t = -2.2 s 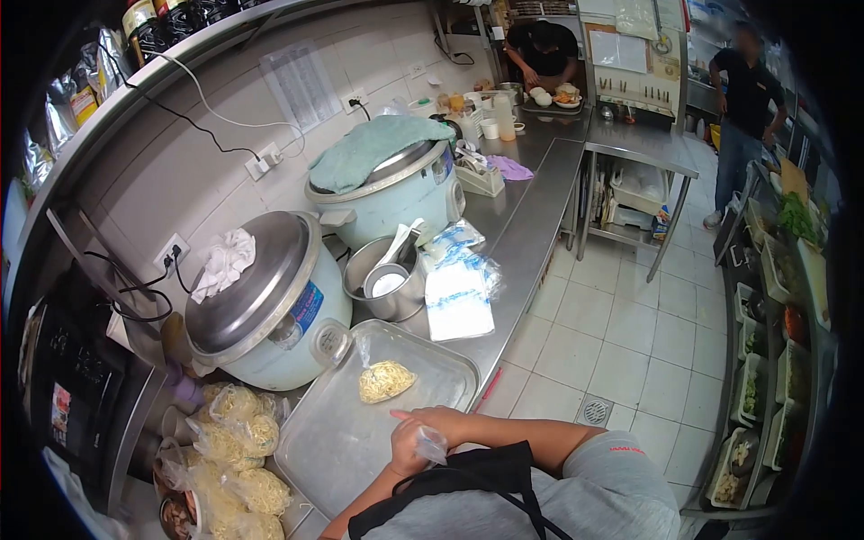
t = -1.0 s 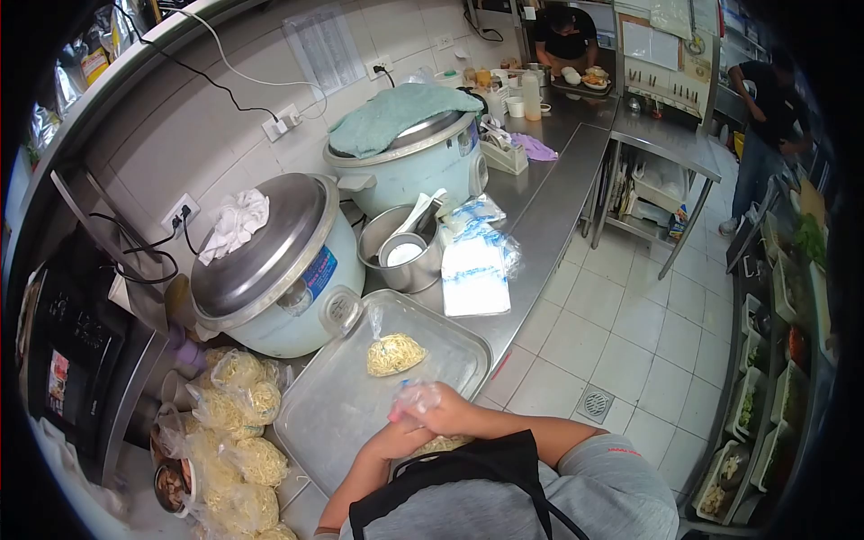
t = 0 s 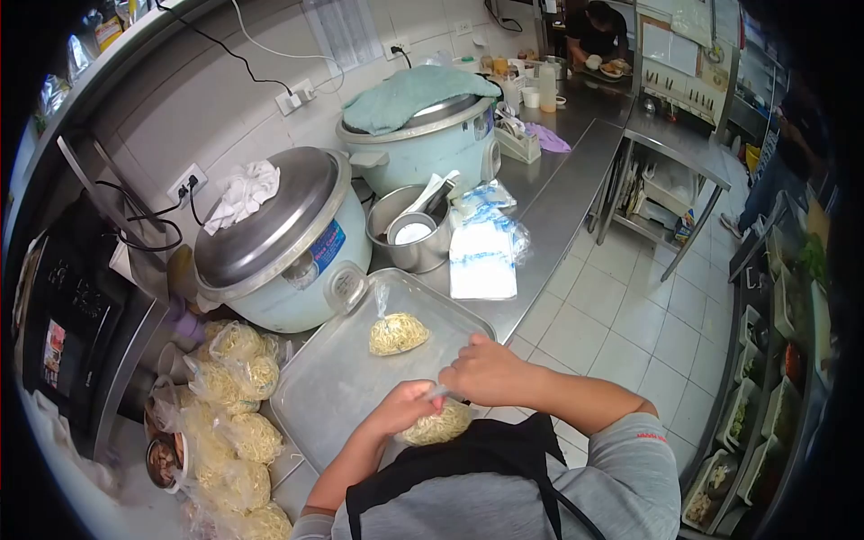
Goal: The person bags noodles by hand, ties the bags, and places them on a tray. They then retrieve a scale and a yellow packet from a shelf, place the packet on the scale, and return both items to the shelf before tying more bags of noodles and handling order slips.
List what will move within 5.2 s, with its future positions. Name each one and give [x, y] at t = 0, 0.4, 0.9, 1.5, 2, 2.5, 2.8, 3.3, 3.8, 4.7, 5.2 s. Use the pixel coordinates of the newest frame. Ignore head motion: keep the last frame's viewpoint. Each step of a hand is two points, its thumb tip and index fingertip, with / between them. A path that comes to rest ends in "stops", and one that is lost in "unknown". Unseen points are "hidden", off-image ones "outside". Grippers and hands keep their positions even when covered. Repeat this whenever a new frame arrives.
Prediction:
clear bag of yellow noodles: [435, 423] [414, 390] [414, 317] [411, 384] [421, 412] [420, 411] [413, 415] [416, 416] [416, 416] [358, 368] [361, 335]
left hand: [440, 408]/[441, 409] [411, 401]/[416, 397] [380, 334]/[383, 333] [390, 368]/[388, 369] [407, 390]/[405, 388] [405, 382]/[399, 381] [405, 387]/[396, 385] [408, 391]/[401, 388] [407, 393]/[400, 391] [340, 347]/[329, 352] [346, 305]/[346, 301]
right hand: [453, 389]/[459, 383] [458, 389]/[467, 382] [389, 345]/[389, 356] [399, 367]/[402, 370] [409, 386]/[401, 382] [413, 390]/[409, 385] [415, 390]/[409, 384] [410, 387]/[405, 380] [407, 382]/[406, 380] [504, 299]/[507, 279] [503, 299]/[503, 282]

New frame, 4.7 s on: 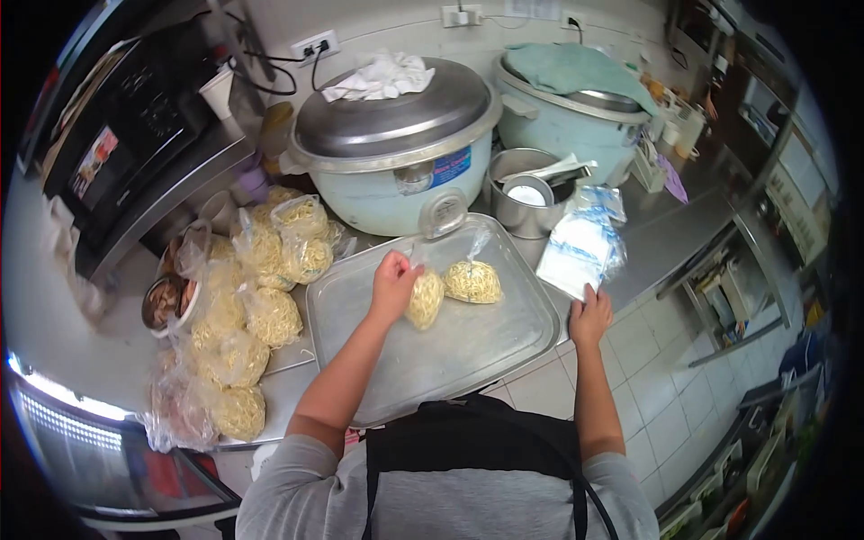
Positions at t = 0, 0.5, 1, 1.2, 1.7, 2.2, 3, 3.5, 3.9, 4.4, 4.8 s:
clear bag of yellow noodles: [425, 298] [440, 267] [497, 246] [486, 242] stops
clear bag of yellow noodles: [300, 217] [300, 217] [300, 217] [300, 217] [300, 222] [318, 239] [455, 332] [467, 326] [464, 346] [424, 383] [422, 381]
left hand: [420, 270]/[407, 270] [440, 231]/[443, 228] [487, 242]/[490, 226] [479, 301]/[479, 267] [311, 230]/[272, 225] [295, 179]/[296, 192] [418, 324]/[414, 316] [418, 331]/[410, 323] [451, 349]/[448, 343] [427, 409]/[449, 382] [478, 387]/[478, 365]
right hand: [582, 303]/[594, 286] [581, 303]/[589, 287] [581, 301]/[590, 286] [581, 301]/[590, 287] [582, 301]/[590, 286] [585, 292]/[598, 274] [496, 311]/[497, 307] [520, 309]/[519, 304] [448, 372]/[443, 318] [427, 387]/[426, 372] [426, 379]/[439, 374]

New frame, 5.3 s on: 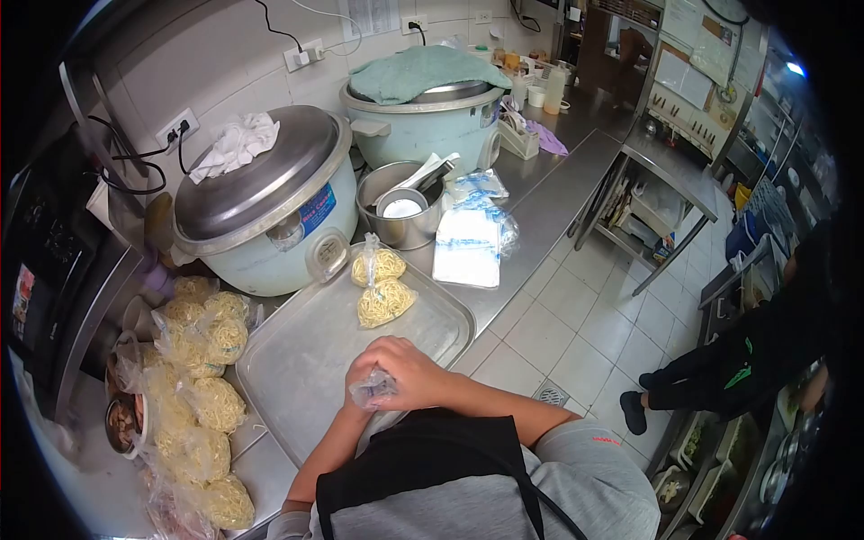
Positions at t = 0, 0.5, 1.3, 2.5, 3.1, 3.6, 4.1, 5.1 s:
clear bag of yellow noodles: [374, 394] [373, 393] [399, 405] [386, 386] [413, 295] [394, 301] [384, 363] [395, 380]
left hand: [384, 371]/[385, 357] [391, 372]/[384, 364] [411, 384]/[411, 374] [400, 373]/[401, 371] [378, 298]/[379, 297] [366, 322]/[366, 322] [382, 345]/[380, 344] [377, 356]/[375, 352]
right hand: [374, 404]/[363, 362] [378, 407]/[372, 340] [389, 343]/[390, 365] [439, 359]/[448, 354] [381, 307]/[373, 308] [377, 338]/[378, 341] [387, 340]/[386, 350] [389, 365]/[387, 358]

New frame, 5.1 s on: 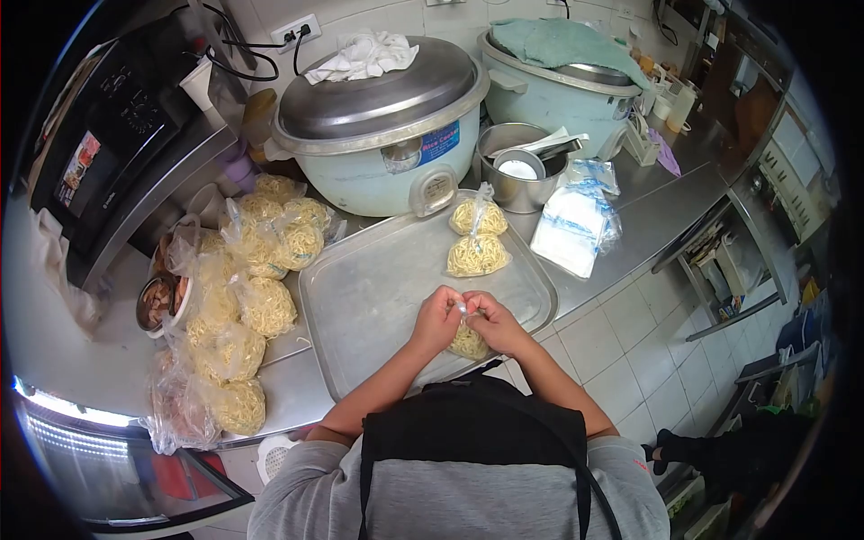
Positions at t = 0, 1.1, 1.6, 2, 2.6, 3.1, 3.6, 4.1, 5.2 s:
clear bag of yellow noodles: [468, 337] [462, 342] [463, 346] [460, 330] [440, 240] [415, 237] stops
clear bag of yellow noodles: [298, 244] [298, 244] [298, 244] [298, 244] [298, 244] [298, 244] [296, 246] [413, 327] [462, 341]
left hand: [457, 307]/[457, 303] [463, 314]/[458, 310] [465, 325]/[455, 316] [454, 297]/[441, 298] [425, 234]/[425, 228] [369, 233]/[345, 221] [273, 243]/[270, 235] [418, 302]/[416, 299] [424, 332]/[418, 325]
right hand: [467, 321]/[467, 313] [469, 314]/[463, 304] [464, 303]/[461, 311] [483, 306]/[475, 311] [502, 325]/[497, 323] [497, 324]/[494, 323] [494, 325]/[496, 326] [450, 323]/[449, 295] [506, 333]/[511, 323]

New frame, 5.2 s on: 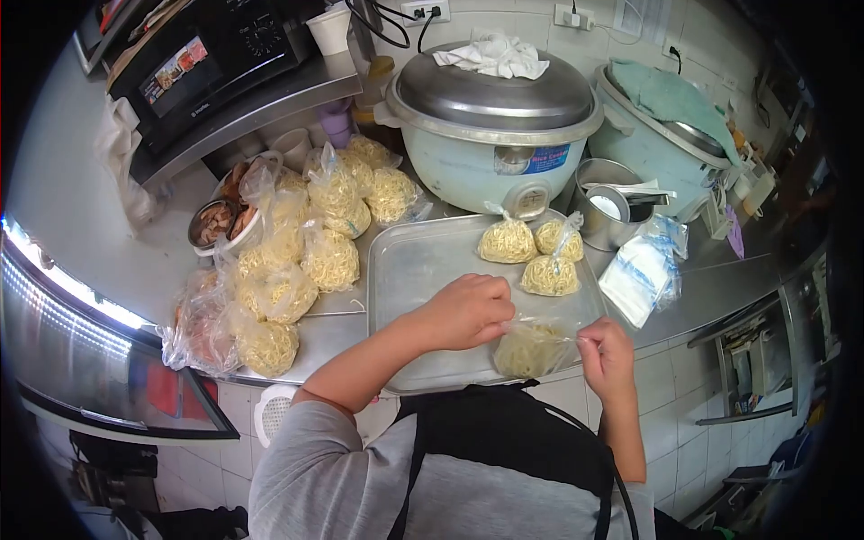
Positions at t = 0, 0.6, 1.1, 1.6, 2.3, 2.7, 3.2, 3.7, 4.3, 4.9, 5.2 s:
clear bag of yellow noodles: [531, 348] [523, 367] [515, 353] [542, 377] [520, 366] [521, 369] [524, 364] [535, 373] [545, 370] [522, 373] [523, 371]
left hand: [500, 329]/[498, 321] [532, 371]/[539, 343] [525, 358]/[531, 336] [544, 370]/[547, 361] [527, 358]/[551, 335] [528, 355]/[534, 341] [529, 380]/[538, 375] [534, 372]/[542, 355] [550, 371]/[550, 358] [510, 378]/[523, 365] [531, 378]/[538, 369]
right hand: [573, 352]/[581, 345] [517, 375]/[521, 352] [519, 355]/[534, 349] [504, 376]/[505, 333] [517, 354]/[518, 349] [512, 357]/[515, 344] [508, 357]/[510, 347] [510, 384]/[508, 357] [501, 355]/[506, 338] [506, 354]/[513, 342] [512, 355]/[513, 345]

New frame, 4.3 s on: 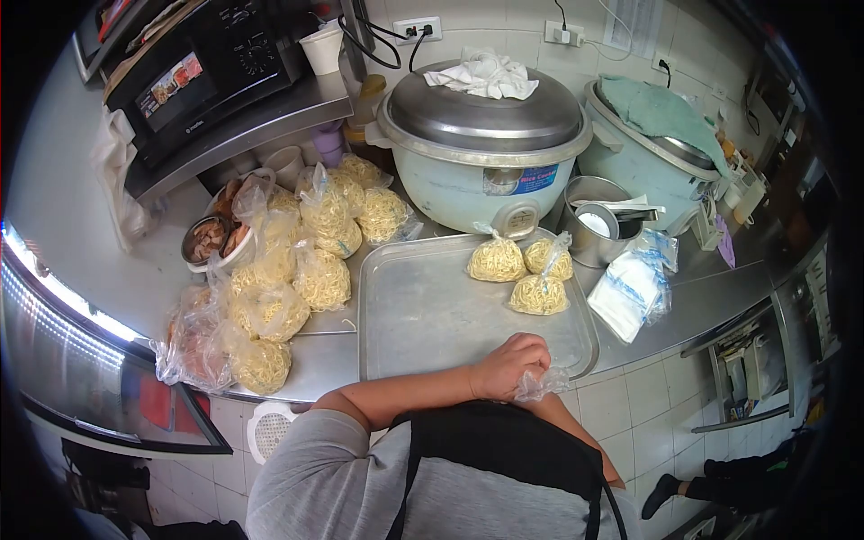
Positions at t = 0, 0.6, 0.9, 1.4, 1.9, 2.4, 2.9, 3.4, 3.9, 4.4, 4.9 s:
clear bag of yellow noodles: [535, 387] [511, 391] [513, 389] [514, 397] [529, 398] [499, 394] [503, 368] [565, 314] [534, 283] [497, 359] [500, 361]
left hand: [539, 389]/[539, 376] [500, 396]/[513, 383] [520, 396]/[528, 387] [535, 383]/[542, 385] [553, 370]/[544, 389] [542, 371]/[533, 382] [529, 366]/[522, 369] [533, 302]/[533, 300] [520, 308]/[519, 306] [508, 336]/[506, 334] [507, 334]/[509, 331]
right hand: [491, 374]/[496, 357] [496, 373]/[502, 362] [501, 374]/[502, 365] [561, 330]/[541, 347] [620, 319]/[592, 335] [538, 375]/[542, 358] [564, 378]/[572, 379] [531, 310]/[517, 300] [529, 319]/[531, 318] [517, 331]/[510, 331] [508, 342]/[514, 336]

